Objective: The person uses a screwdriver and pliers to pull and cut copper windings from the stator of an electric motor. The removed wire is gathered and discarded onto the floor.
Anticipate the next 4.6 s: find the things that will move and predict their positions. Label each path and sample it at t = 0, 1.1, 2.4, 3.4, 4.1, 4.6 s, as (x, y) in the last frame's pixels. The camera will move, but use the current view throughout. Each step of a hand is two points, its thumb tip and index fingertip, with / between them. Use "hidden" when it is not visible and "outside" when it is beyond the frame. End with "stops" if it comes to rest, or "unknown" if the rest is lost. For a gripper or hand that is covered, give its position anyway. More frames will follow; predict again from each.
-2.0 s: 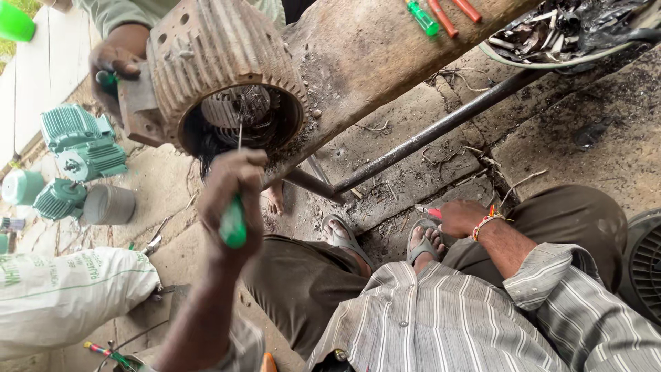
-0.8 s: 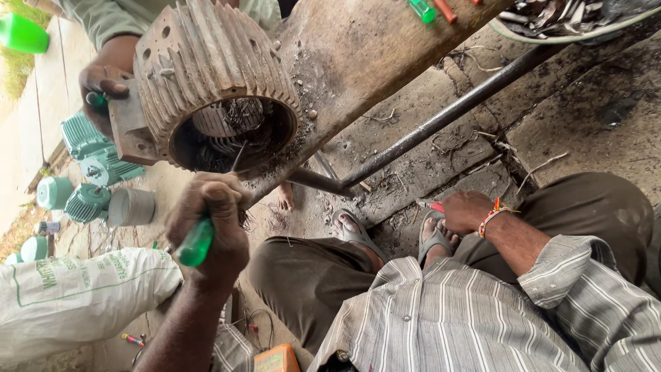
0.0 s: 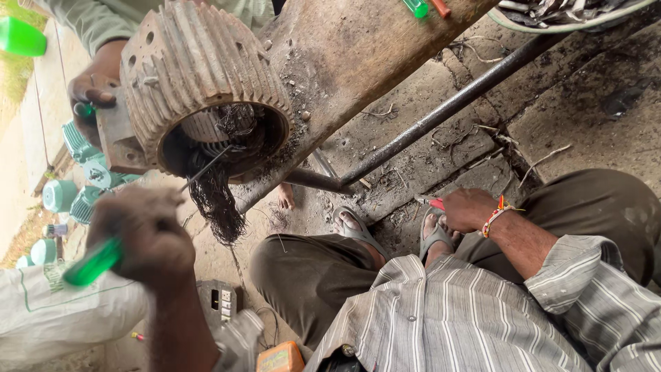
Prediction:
green-handled screwdriver with bare steel shaft: (150, 215) (284, 229) (261, 308) (224, 204) stops
red-handled pliers: (435, 204) (450, 202) (433, 190) (254, 140) (278, 133) (284, 121)
bundle of dark copper windings: (215, 196) (211, 191) (211, 191) (225, 168) stops
left hand: (127, 202)/(156, 223) (315, 248)/(317, 245) (306, 293)/(292, 275) (223, 188)/(205, 183) (221, 192)/(208, 186) (224, 193)/(212, 186)
right hand: (457, 218)/(458, 214) (464, 218)/(471, 209) (430, 208)/(436, 204) (293, 165)/(274, 154) (306, 164)/(303, 166) (306, 169)/(314, 164)

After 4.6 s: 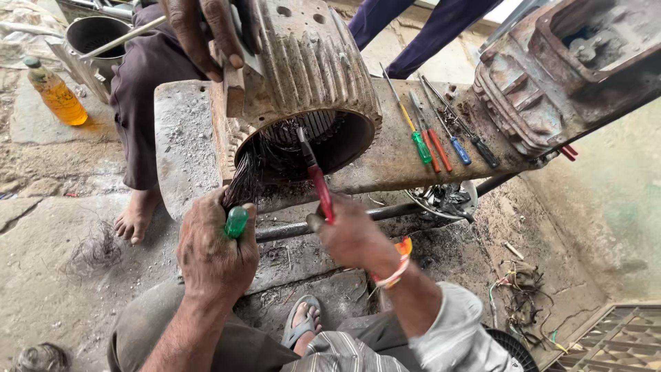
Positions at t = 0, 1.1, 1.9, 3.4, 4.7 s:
red-handled pliers: (316, 174) (296, 178) (301, 186) (328, 195) (295, 180)
right hand: (314, 222)/(319, 221) (316, 227)/(316, 173) (310, 216)/(303, 222) (324, 240)/(321, 232) (323, 229)/(317, 194)

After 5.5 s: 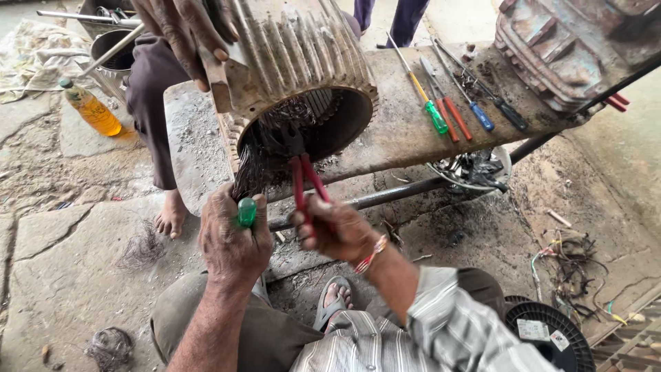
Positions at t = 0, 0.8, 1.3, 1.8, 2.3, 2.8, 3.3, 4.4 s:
green-handled screwdriver with bare steel shaft: (246, 213) (247, 211) (248, 209) (248, 209) (249, 210) (250, 211) (234, 205) (502, 196)
red-handled pliers: (301, 168) (343, 184) (332, 157) (336, 129) (318, 154) (354, 175) (394, 108) (367, 117)
bundle of dark copper windings: (251, 173) (249, 172) (249, 172) (249, 166) (248, 167) (246, 169) (226, 160) (228, 210)
left hand: (261, 195)/(237, 183) (259, 196)/(241, 188) (262, 194)/(241, 186) (261, 196)/(237, 189) (262, 195)/(235, 184) (261, 198)/(244, 206) (251, 190)/(216, 177) (373, 257)/(334, 210)
right hand: (313, 190)/(303, 195) (366, 229)/(355, 226) (348, 184)/(331, 175) (345, 134)/(340, 160) (314, 193)/(324, 203) (353, 199)/(343, 202) (390, 146)/(395, 115) (432, 207)/(439, 197)

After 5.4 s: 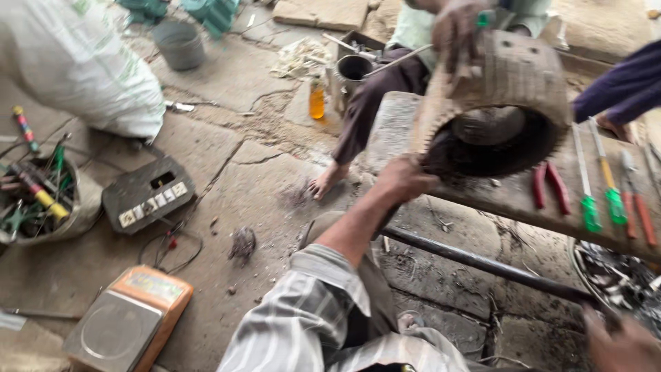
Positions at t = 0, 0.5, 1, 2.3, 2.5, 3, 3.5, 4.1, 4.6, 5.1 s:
bundle of dark copper windings: (426, 165) (457, 156) (458, 153) (425, 150) (420, 162) (404, 159) (394, 150) (379, 136) (377, 141) (406, 149)
left hand: (437, 185)/(415, 184) (453, 181)/(442, 175) (449, 180)/(443, 180) (436, 172)/(419, 172) (432, 183)/(416, 186) (420, 182)/(403, 172) (407, 176)/(396, 175) (410, 167)/(397, 163) (404, 167)/(389, 163) (417, 171)/(406, 168)

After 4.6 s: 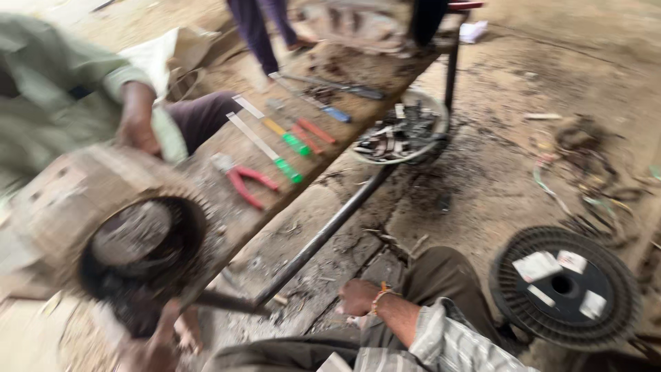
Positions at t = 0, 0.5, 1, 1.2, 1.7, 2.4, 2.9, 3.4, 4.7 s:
bundle of dark copper windings: (139, 310) (155, 294) stops
right hand: (338, 313)/(344, 297) (342, 307)/(350, 294) (348, 305)/(357, 294) (350, 303)/(358, 293) stops

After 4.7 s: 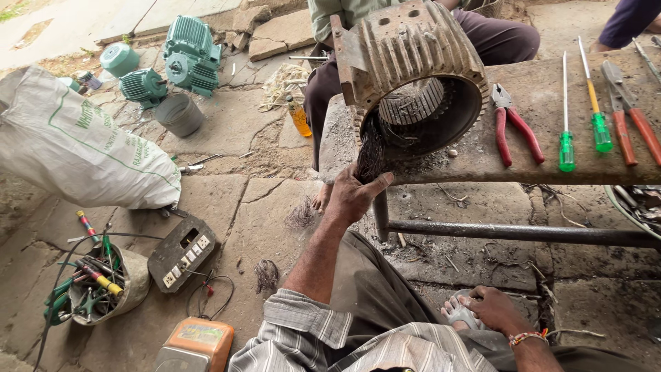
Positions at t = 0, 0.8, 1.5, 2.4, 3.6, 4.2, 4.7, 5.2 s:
green-handled screwdriver with bare steel shaft: (566, 114) (566, 114) (566, 114) (566, 114) (566, 114) (499, 222) (422, 204) (432, 200)
right hand: (460, 299)/(470, 300) (459, 299)/(469, 299) (458, 299)/(468, 300) (458, 301)/(467, 304) (532, 167)/(558, 150) (557, 268)/(545, 272) (469, 265)/(480, 263) (451, 250)/(462, 270)

